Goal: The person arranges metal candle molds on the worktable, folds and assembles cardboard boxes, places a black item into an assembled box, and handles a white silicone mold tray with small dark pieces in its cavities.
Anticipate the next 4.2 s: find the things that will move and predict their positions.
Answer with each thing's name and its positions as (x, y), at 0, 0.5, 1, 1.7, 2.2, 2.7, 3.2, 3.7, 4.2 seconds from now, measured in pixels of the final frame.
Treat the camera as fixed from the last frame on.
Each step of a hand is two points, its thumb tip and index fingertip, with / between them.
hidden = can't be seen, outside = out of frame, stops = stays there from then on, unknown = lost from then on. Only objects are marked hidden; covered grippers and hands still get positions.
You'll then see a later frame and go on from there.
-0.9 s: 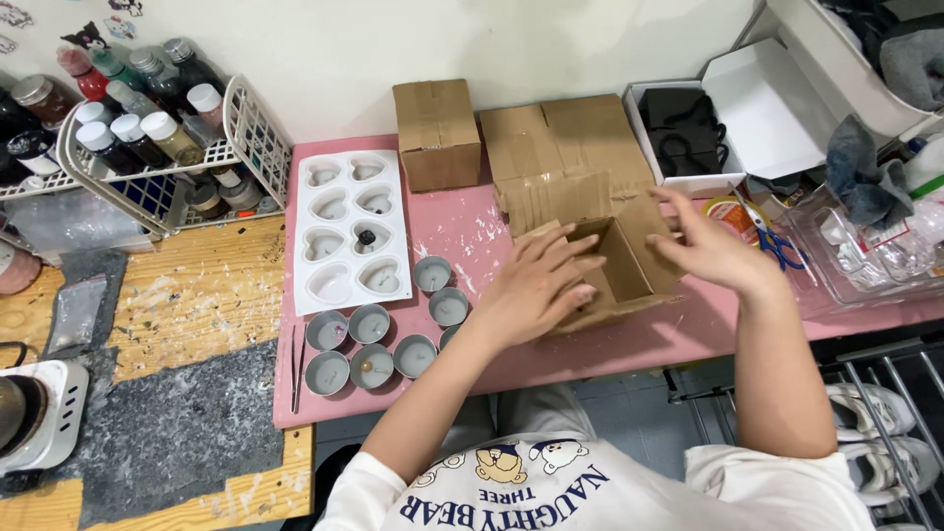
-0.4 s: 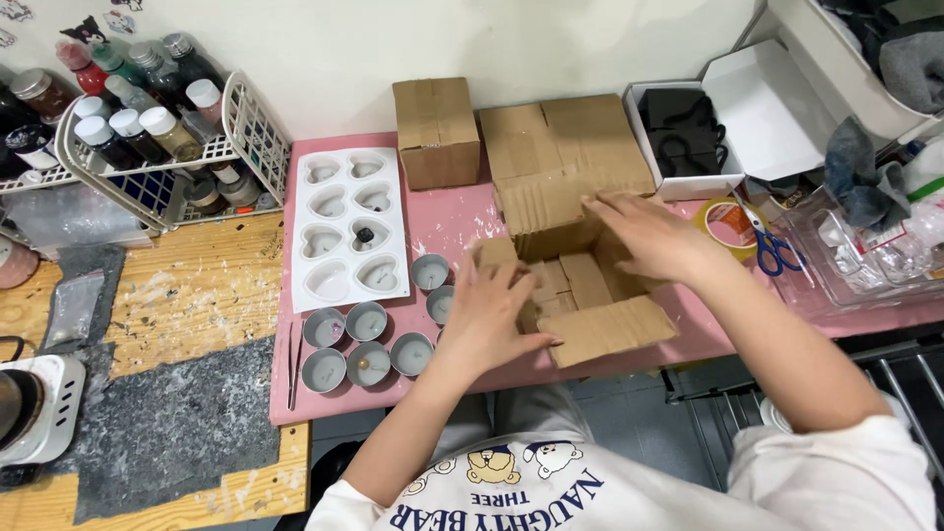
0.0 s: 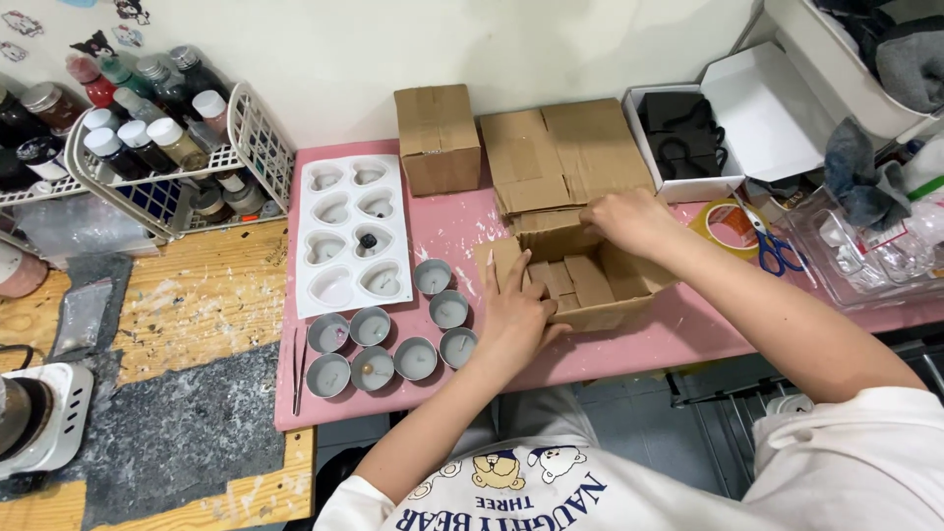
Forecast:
open cardboard box: (581, 274) (579, 265) (585, 264) (592, 257) (637, 263) (577, 237) stops
small black paper gift bag: (683, 136) (683, 136) (683, 136) (679, 133) (507, 224) (459, 239) (464, 227) stops
left hand: (565, 333)/(550, 309) (565, 328)/(556, 309) (568, 327)/(558, 293) (573, 321)/(559, 288) (581, 340)/(561, 289) (317, 295)/(289, 278) (314, 229)/(301, 237) (303, 215)/(302, 218) (309, 220)/(303, 221)
right hand: (594, 229)/(596, 224) (557, 279)/(587, 273) (633, 161)/(641, 173) (684, 138)/(709, 131) (559, 222)/(552, 201) (479, 233)/(480, 213) (331, 223)/(320, 207) (311, 210)/(319, 203) (312, 223)/(297, 217)

